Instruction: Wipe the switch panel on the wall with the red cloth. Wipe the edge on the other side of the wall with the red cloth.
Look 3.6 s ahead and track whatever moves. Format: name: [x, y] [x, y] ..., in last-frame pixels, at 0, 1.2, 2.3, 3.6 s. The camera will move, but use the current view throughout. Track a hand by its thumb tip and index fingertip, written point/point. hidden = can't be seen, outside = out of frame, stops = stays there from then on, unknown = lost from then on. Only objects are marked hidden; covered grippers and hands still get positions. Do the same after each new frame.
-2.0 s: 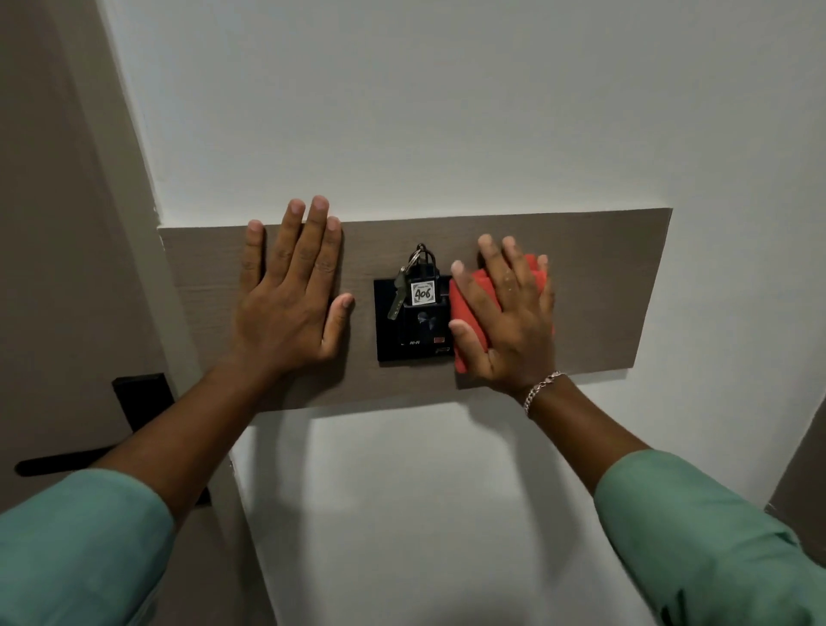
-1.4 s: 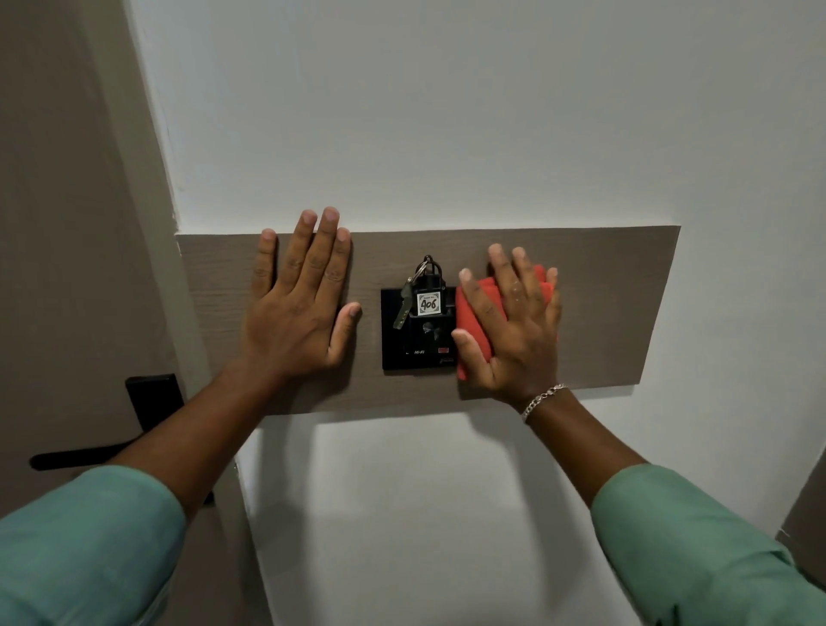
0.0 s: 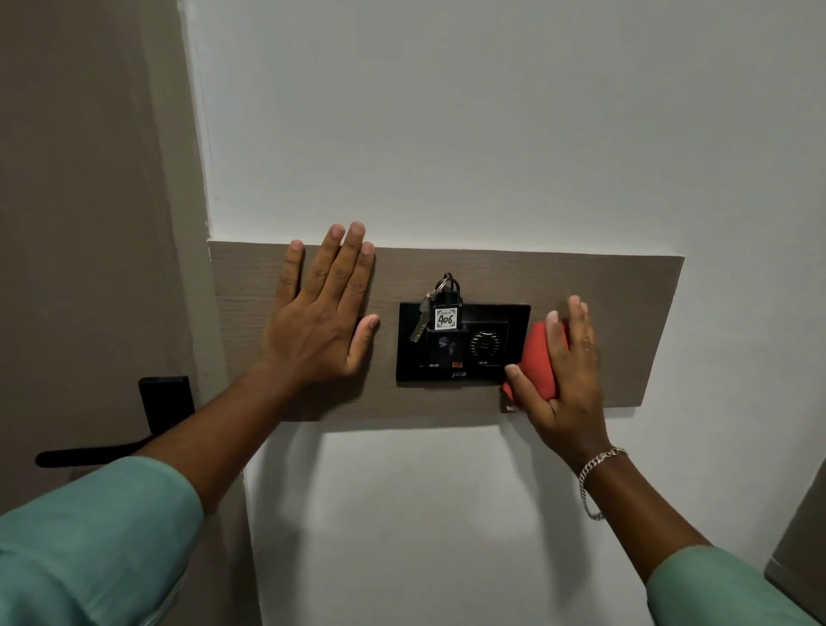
red cloth: [538, 363] [466, 328] [490, 333] outside
left hand: [374, 308]/[362, 239] [371, 316]/[356, 244] [470, 332]/[460, 326] outside/[815, 526]
right hand: [509, 356]/[551, 303] [430, 327]/[469, 272] [467, 350]/[483, 278] outside

